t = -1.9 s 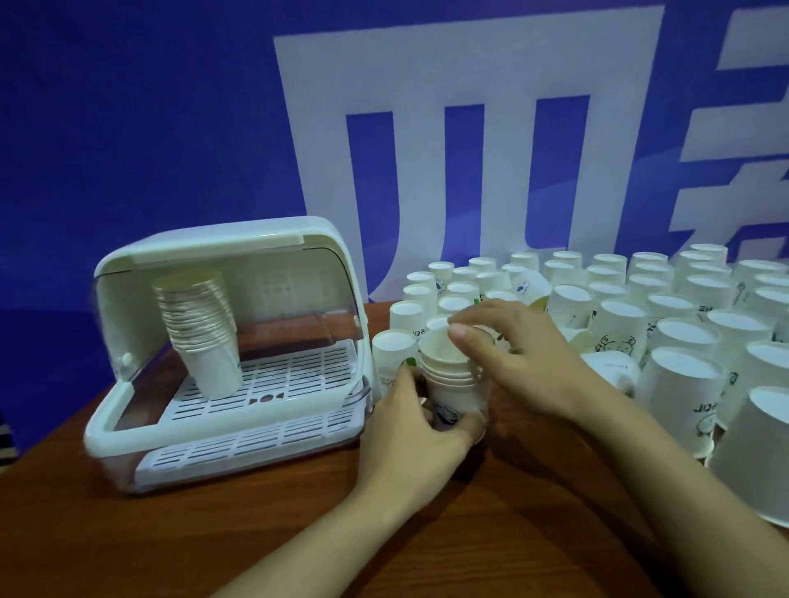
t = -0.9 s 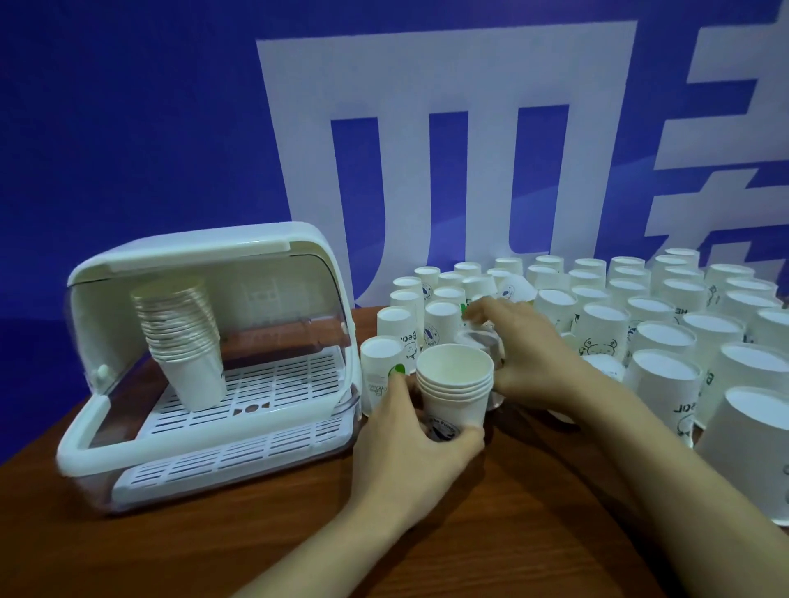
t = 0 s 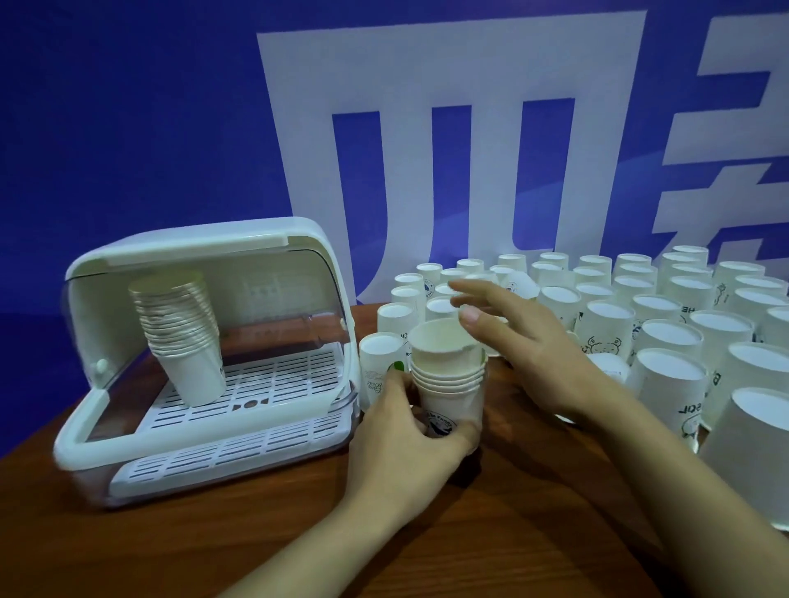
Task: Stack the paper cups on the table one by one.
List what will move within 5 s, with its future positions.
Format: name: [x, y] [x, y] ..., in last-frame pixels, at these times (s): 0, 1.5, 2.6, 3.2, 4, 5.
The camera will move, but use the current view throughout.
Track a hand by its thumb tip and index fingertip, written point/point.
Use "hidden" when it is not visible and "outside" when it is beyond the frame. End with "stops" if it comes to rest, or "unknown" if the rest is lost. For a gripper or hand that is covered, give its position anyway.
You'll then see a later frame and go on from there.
stack of paper cups with blue logo: [449, 397] [452, 392] [450, 383] [450, 382] [462, 390] [462, 383]
paper cup with round blue logo: hidden hidden [523, 348] [520, 373] [493, 293] [461, 348]
paper cup with round blue logo: hidden hidden hidden hidden [537, 356] [524, 345]
left hand: [481, 417]/[431, 390] [483, 420]/[427, 386] [481, 423]/[429, 390] [479, 422]/[428, 389] [491, 432]/[441, 386] [492, 429]/[446, 388]
right hand: [464, 313]/[444, 287] [448, 361]/[453, 310] [556, 390]/[524, 330] [548, 328]/[538, 327] [516, 294]/[537, 253] [488, 324]/[467, 333]

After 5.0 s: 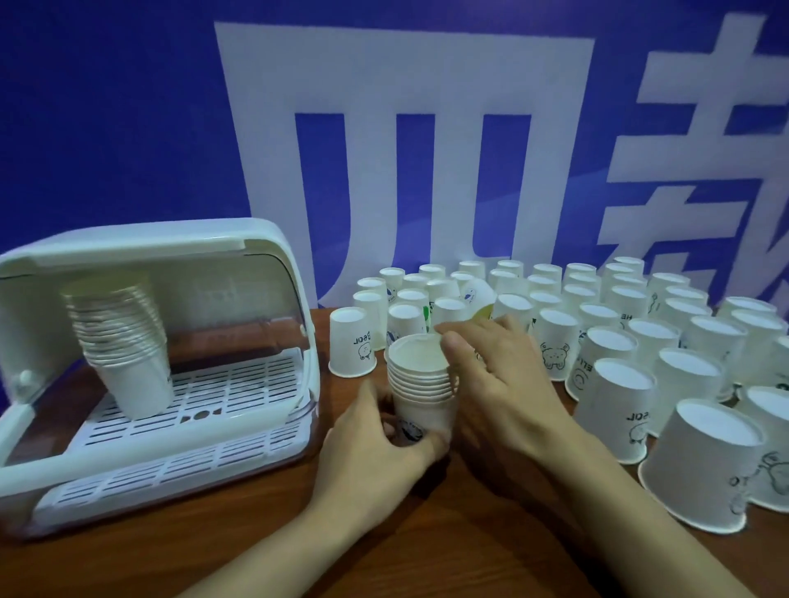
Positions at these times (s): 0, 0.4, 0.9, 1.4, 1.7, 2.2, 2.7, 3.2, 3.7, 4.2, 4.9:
stack of paper cups with blue logo: [423, 388] [425, 385] [427, 387] [425, 396] [429, 395] [421, 390] [434, 386] [452, 394] [547, 397] [564, 444] [553, 436]
paper cup with round blue logo: [482, 350] [480, 347] [478, 304] [433, 314] [434, 314] [420, 348] hidden hidden hidden hidden hidden
HELLO smiley paper cup: [703, 462] [703, 462] [703, 462] [703, 462] [703, 462] [703, 462] [703, 462] [706, 470] [763, 554] outside [674, 423]
left hand: [451, 434]/[407, 394] [451, 432]/[406, 400] [454, 429]/[406, 397] [454, 423]/[408, 393] [455, 427]/[410, 396] [455, 431]/[409, 399] [464, 433]/[414, 406] [482, 449]/[433, 412] [582, 466]/[524, 411] [590, 493]/[559, 434] [585, 487]/[553, 415]
right hand: [448, 332]/[428, 339] [494, 375]/[508, 334] [491, 304]/[517, 263] [419, 311]/[447, 251] [436, 318]/[456, 260] [432, 329]/[417, 354] [587, 406]/[602, 329] [636, 436]/[690, 334] [650, 563]/[709, 495] [592, 370]/[614, 373] [605, 353]/[551, 338]

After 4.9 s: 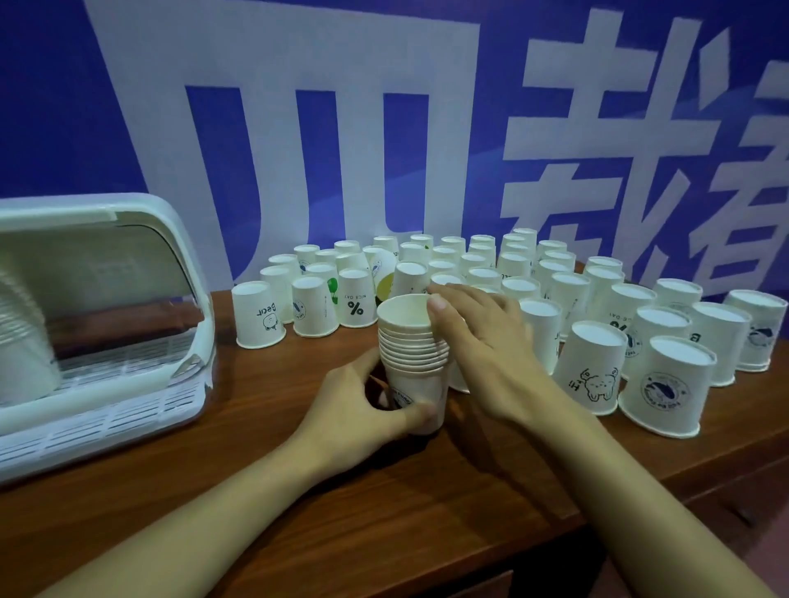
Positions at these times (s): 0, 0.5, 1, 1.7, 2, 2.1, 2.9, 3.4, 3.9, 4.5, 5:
stack of paper cups with blue logo: [414, 372] [404, 349] [403, 348] [403, 350] [397, 350] [400, 349] [403, 344] [399, 354] [404, 354] [404, 340] [407, 339]
Bear print paper cup: [467, 349] [463, 349] [505, 229] [396, 299] [395, 299] [397, 299] hidden hidden hidden hidden hidden
white paper cup with small drawing: [539, 333] [539, 333] [539, 333] [539, 333] [539, 333] [539, 333] [497, 264] [384, 260] [395, 295] hidden hidden
Hi bunny paper cup: [590, 366] [590, 366] [590, 366] [590, 366] [590, 366] [590, 366] [590, 366] [590, 366] [590, 366] [590, 366] [515, 252]
left hand: [432, 408]/[419, 357] [420, 393]/[398, 361] [422, 393]/[394, 366] [420, 390]/[395, 366] [418, 390]/[396, 365] [420, 390]/[399, 359] [421, 393]/[399, 363] stops
right hand: [432, 294]/[413, 291] [478, 356]/[438, 288] [474, 262]/[520, 230] [369, 300]/[415, 264] [374, 297]/[406, 279] [413, 284]/[417, 277] [476, 282]/[513, 227] [373, 273]/[387, 282] [369, 296]/[403, 282] [570, 368]/[537, 279] [521, 256]/[541, 258]

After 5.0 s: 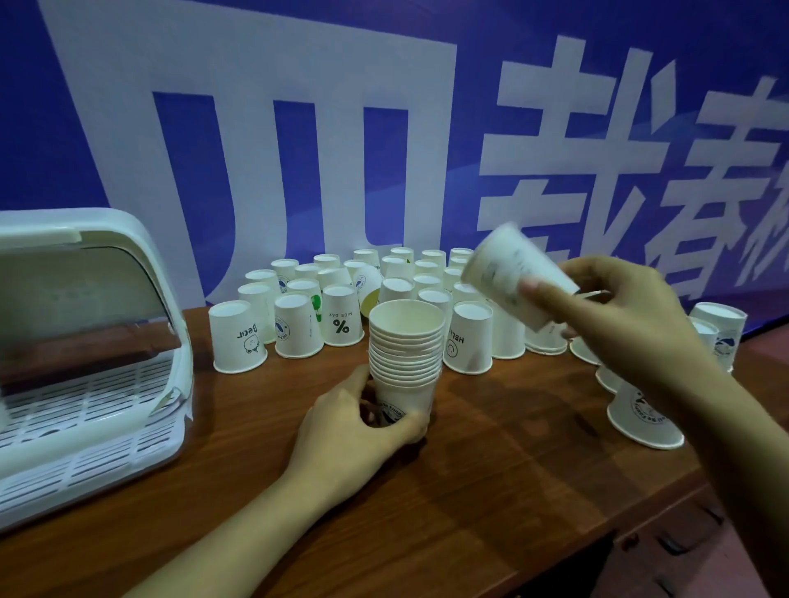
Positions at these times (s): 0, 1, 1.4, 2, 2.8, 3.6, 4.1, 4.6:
stack of paper cups with blue logo: [404, 363] [404, 372] [406, 363] [465, 368] [443, 368] [442, 360] [431, 357] [423, 351]
Hi bunny paper cup: [518, 276] [398, 319] hidden hidden hidden hidden hidden hidden
paper cup with round blue logo: [645, 413] [645, 413] [645, 413] [616, 383] [529, 250] [450, 294] [435, 296] hidden
left hand: [427, 418]/[400, 387] [422, 417]/[399, 387] [426, 416]/[399, 377] [488, 421]/[462, 386] [467, 418]/[450, 383] [463, 408]/[436, 389] [454, 398]/[421, 380] [447, 394]/[412, 378]
right hand: [524, 281]/[539, 281] [388, 310]/[412, 291] [446, 321]/[465, 298] [587, 387]/[638, 350] [494, 296]/[521, 262] [449, 297]/[469, 279] [451, 303]/[458, 290] [445, 333]/[503, 285]

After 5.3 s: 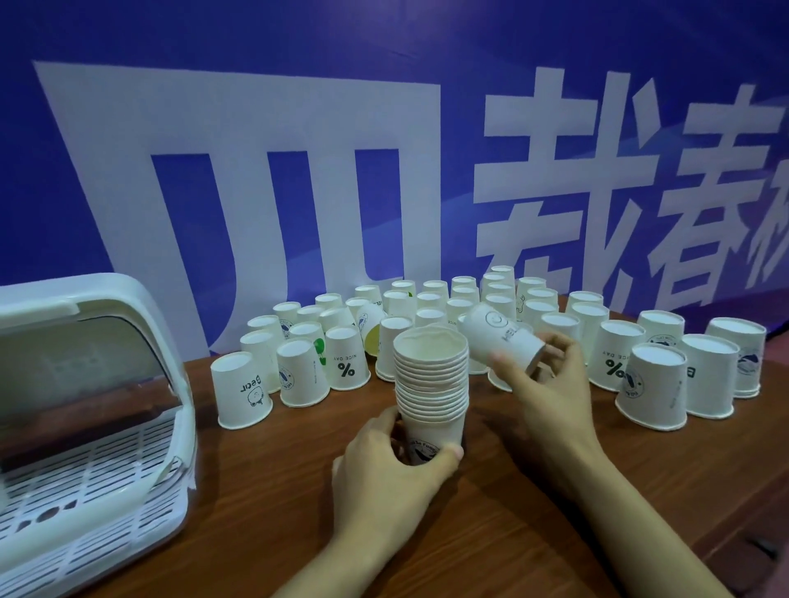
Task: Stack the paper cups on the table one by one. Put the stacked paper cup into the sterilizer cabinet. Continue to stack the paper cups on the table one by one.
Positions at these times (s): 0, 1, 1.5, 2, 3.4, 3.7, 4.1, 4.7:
stack of paper cups with blue logo: [432, 395] [430, 391] [354, 404] [246, 422] [31, 420] [28, 423] [20, 420] [13, 426]
HELLO smiley paper cup: [499, 337] [380, 334] hidden hidden hidden hidden hidden hidden
right hand: [488, 351]/[526, 334] [423, 330]/[445, 306] unknown

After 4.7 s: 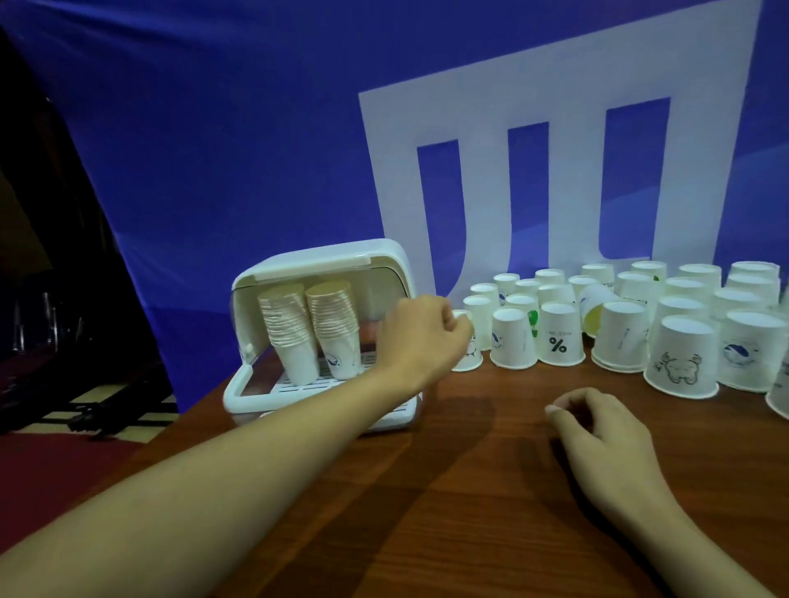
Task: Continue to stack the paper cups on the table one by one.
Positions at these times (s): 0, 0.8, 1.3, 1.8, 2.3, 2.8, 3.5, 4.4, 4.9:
paper cup with round blue logo: [512, 338] [525, 340] [549, 389] [553, 391] [543, 388] [538, 402] [548, 401] [541, 395] [544, 391]
Hi bunny paper cup: [682, 356] [682, 356] [682, 356] [677, 349] [560, 308] [525, 339] [532, 343] [538, 360] [543, 363]
left hand: [454, 317]/[440, 338] [529, 353]/[509, 310] [577, 426]/[538, 386] [575, 424]/[542, 391] [563, 414]/[527, 389] [566, 418]/[533, 405] [567, 414]/[535, 385] [568, 413]/[533, 393] [569, 407]/[534, 386]
right hand: [548, 406]/[549, 414] [575, 397]/[574, 398] [613, 366]/[618, 348] [655, 360]/[693, 304] [565, 309]/[547, 328] [528, 358]/[551, 323] [581, 339]/[578, 367] [580, 346]/[555, 336] [604, 317]/[601, 286]

